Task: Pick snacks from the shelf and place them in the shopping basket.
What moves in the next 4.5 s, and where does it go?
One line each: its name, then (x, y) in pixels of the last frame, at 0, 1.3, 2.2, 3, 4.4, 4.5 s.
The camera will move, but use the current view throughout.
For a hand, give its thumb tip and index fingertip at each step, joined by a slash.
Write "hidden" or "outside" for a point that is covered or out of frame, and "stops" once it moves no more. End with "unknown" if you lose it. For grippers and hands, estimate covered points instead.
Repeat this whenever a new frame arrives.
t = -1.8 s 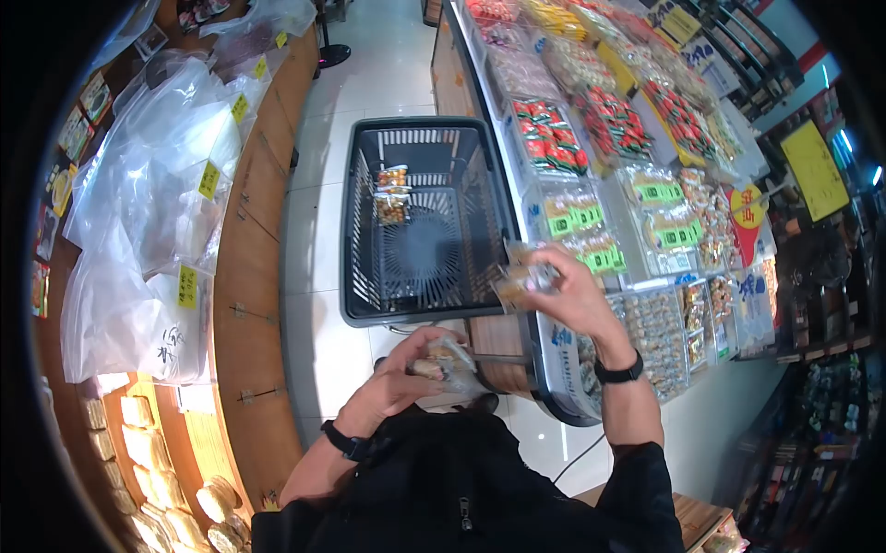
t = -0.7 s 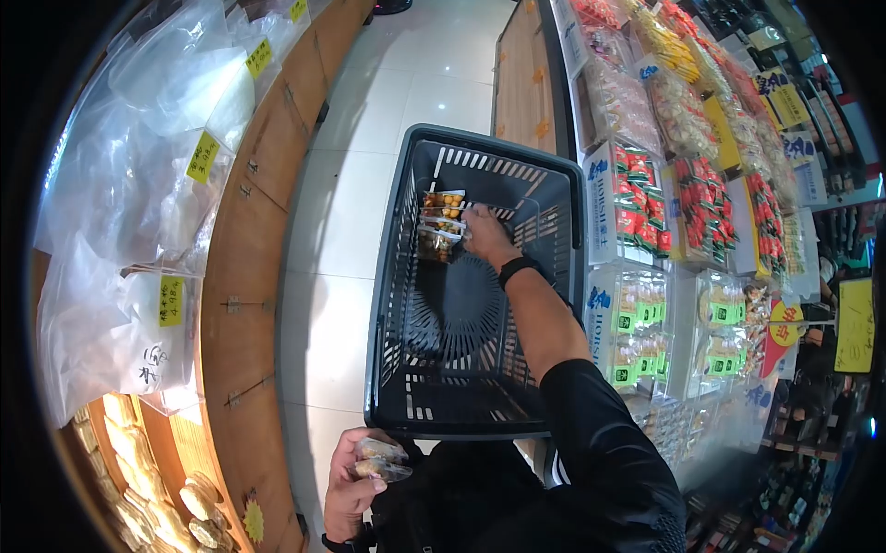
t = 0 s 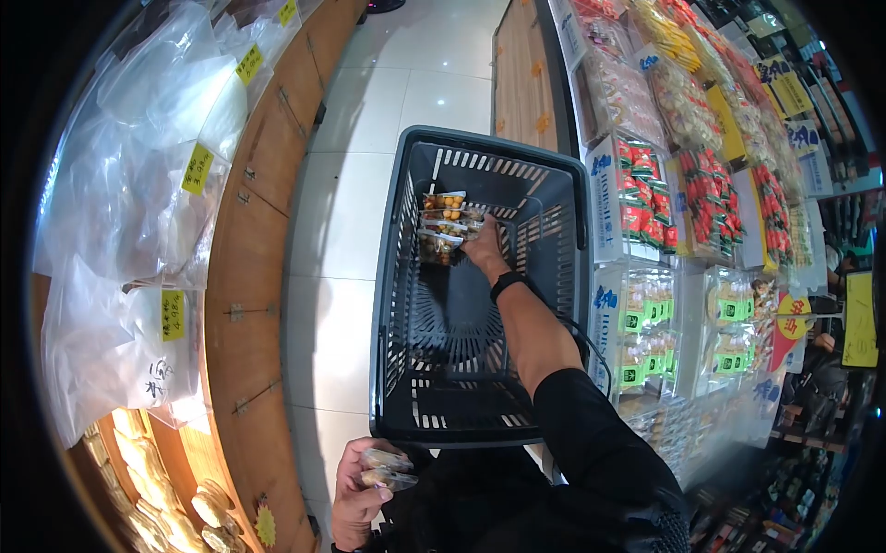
clear-wrapped brown snack packets: (388, 470) (426, 407) (493, 231) stops
left hand: (392, 496)/(377, 442) (417, 431)/(414, 375) (396, 437)/(355, 396) (397, 430)/(363, 389) unknown
right hand: (457, 240)/(481, 215) (427, 435)/(418, 373) (493, 240)/(502, 217) (485, 233)/(508, 214) (490, 236)/(494, 240) (491, 234)/(497, 239)

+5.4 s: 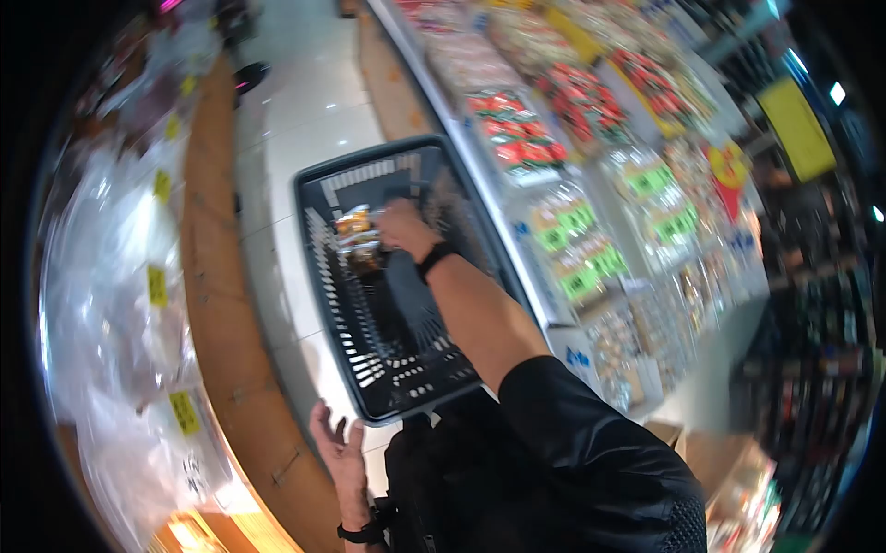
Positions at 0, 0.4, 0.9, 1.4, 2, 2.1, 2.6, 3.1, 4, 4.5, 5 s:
clear-wrapped brown snack packet: hidden hidden (622, 389) (625, 387) (562, 393) (533, 398) (433, 382) (425, 235) (413, 217) stops
clear-wrapped brown snack packet: hidden hidden (619, 398) (622, 397) (549, 391) (514, 399) (387, 387) (374, 374) (391, 365) (386, 352) (377, 328)
left hand: (356, 424)/(322, 402) (320, 419)/(287, 394) (462, 407)/(440, 369) (498, 395)/(487, 360) (549, 408)/(543, 363) (523, 395)/(524, 365) (369, 380)/(394, 374) (365, 372)/(373, 358) (383, 355)/(384, 343) (381, 344)/(379, 328) (376, 330)/(369, 314)
right hand: (382, 224)/(387, 225) (668, 279)/(663, 276) (622, 386)/(628, 372) (626, 390)/(628, 379) (567, 416)/(565, 381) (536, 419)/(536, 378) (438, 396)/(439, 345) (424, 241)/(436, 225) (412, 218)/(427, 200) (410, 228)/(418, 224) (374, 287)/(380, 286)

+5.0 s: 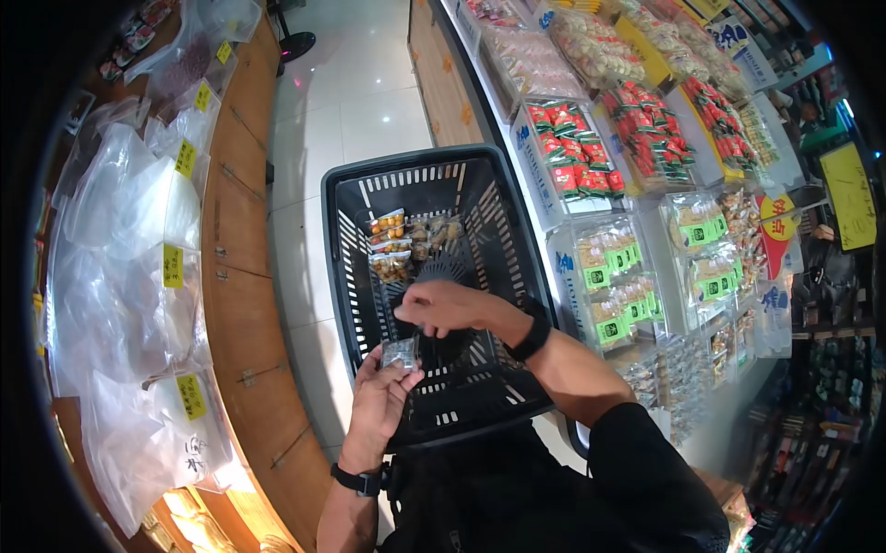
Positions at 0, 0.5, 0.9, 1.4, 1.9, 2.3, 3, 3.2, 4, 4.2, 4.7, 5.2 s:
clear-wrapped brown snack packet: (400, 355) (420, 296) (445, 253) (438, 251) (441, 254) (444, 261) (450, 268) (450, 268) (450, 268) (450, 268) (451, 263) (434, 254)
clear-wrapped brown snack packet: hidden hidden hidden hidden hidden hidden hidden (658, 419) (669, 420) (692, 373) (555, 246) (488, 218)
left hand: (400, 364)/(393, 344) (398, 368)/(387, 343) (373, 421)/(335, 393) (382, 413)/(354, 385) (384, 415)/(355, 387) (384, 417)/(355, 388) (356, 422)/(329, 387) (343, 408)/(313, 375) (423, 378)/(416, 338) (455, 349)/(446, 311) (461, 275)/(453, 278) (434, 247)/(440, 251)
right hand: (402, 318)/(409, 314) (416, 295)/(421, 286) (444, 248)/(455, 246) (438, 247)/(442, 245) (443, 250)/(445, 248) (454, 256)/(452, 256) (656, 399)/(654, 387) (664, 420)/(668, 411) (674, 427)/(681, 420) (693, 391)/(701, 373) (583, 257)/(585, 234) (509, 222)/(508, 203)

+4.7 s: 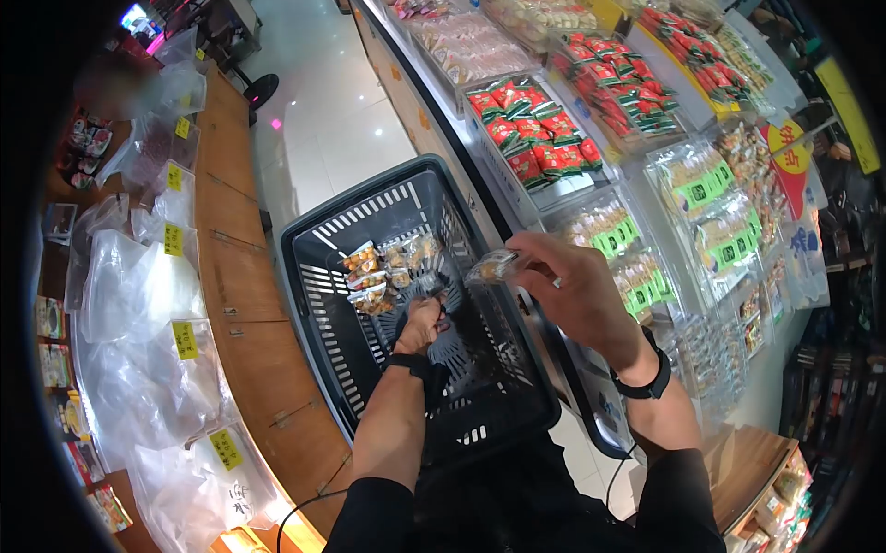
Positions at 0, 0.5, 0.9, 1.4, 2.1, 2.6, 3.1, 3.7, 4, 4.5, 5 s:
clear-wrapped brown snack packet: (431, 283) (415, 277) (405, 275) stops
clear-wrapped brown snack packet: (491, 268) (417, 245) (416, 256) (426, 260) (436, 262) stops
red and green snack packets: hidden hidden hidden hidden hidden hidden hidden hidden (563, 177) (550, 166) (538, 165)
left hand: (444, 294)/(438, 297) (414, 269)/(421, 272) (407, 265)/(414, 266) (414, 269)/(419, 270) (415, 266)/(422, 267) (413, 263)/(421, 268) (426, 280)/(430, 277) (234, 352)/(229, 342) (222, 393)/(210, 379) (330, 448)/(312, 427) (330, 441)/(314, 426)
right hand: (523, 277)/(519, 249) (440, 249)/(434, 228) (430, 261)/(430, 246) (430, 272)/(442, 243) (437, 274)/(444, 263) (429, 273)/(434, 256) (426, 256)/(426, 245) (591, 278)/(591, 268) (574, 190)/(585, 188) (537, 162)/(557, 152) (520, 171)/(544, 156)

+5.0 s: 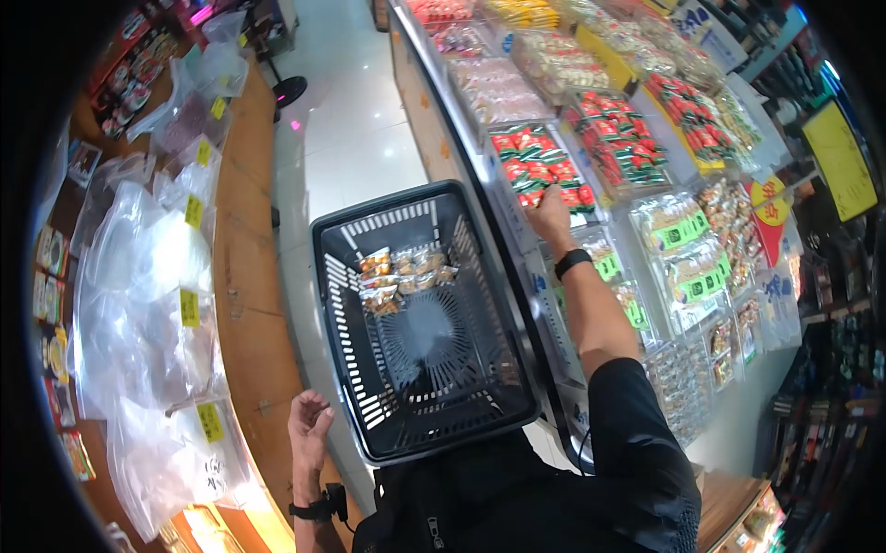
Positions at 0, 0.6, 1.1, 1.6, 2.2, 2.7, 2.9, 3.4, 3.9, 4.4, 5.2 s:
red and green snack packets: (541, 202) (558, 196) (411, 273) (363, 330) (413, 313) (406, 299) (403, 295) (417, 297) (416, 297) (409, 297) (408, 296)
left hand: (331, 413)/(319, 397) (316, 414)/(302, 396) (350, 333)/(362, 296) (348, 332)/(355, 311) (369, 361)/(352, 337) (317, 406)/(299, 389) (313, 415)/(297, 399) (314, 413)/(300, 397) (320, 413)/(306, 397) (325, 401)/(312, 384) (307, 396)/(293, 378)
right hand: (526, 205)/(548, 195) (545, 200)/(567, 193) (424, 290)/(432, 260) (377, 332)/(376, 310) (416, 322)/(414, 292) (409, 302)/(400, 282) (410, 300)/(400, 276) (426, 286)/(423, 284) (422, 288)/(420, 288) (414, 305)/(420, 299) (572, 189)/(579, 191)

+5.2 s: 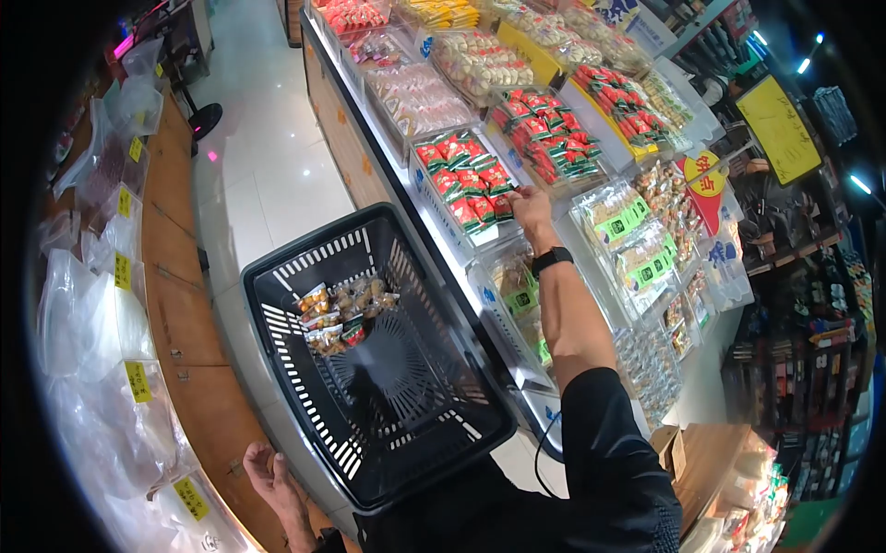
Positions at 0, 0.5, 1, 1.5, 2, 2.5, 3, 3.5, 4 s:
red and green snack packets: (497, 182) (489, 169) (473, 169) (465, 177) (484, 172) (351, 362) (326, 386) (323, 399) (355, 354)
left hand: (280, 461)/(261, 445) (279, 460)/(258, 448) (284, 451)/(264, 439) (287, 459)/(266, 446) (280, 449)/(255, 435) (352, 388)/(319, 346) (324, 408)/(310, 375) (320, 412)/(322, 388) (338, 418)/(313, 393)
right hand: (508, 193)/(514, 194) (485, 175)/(502, 166) (466, 168)/(481, 171) (463, 173)/(471, 175) (485, 152)/(483, 154) (353, 368)/(332, 329) (331, 393)/(326, 358) (326, 416)/(317, 387) (360, 366)/(346, 335)

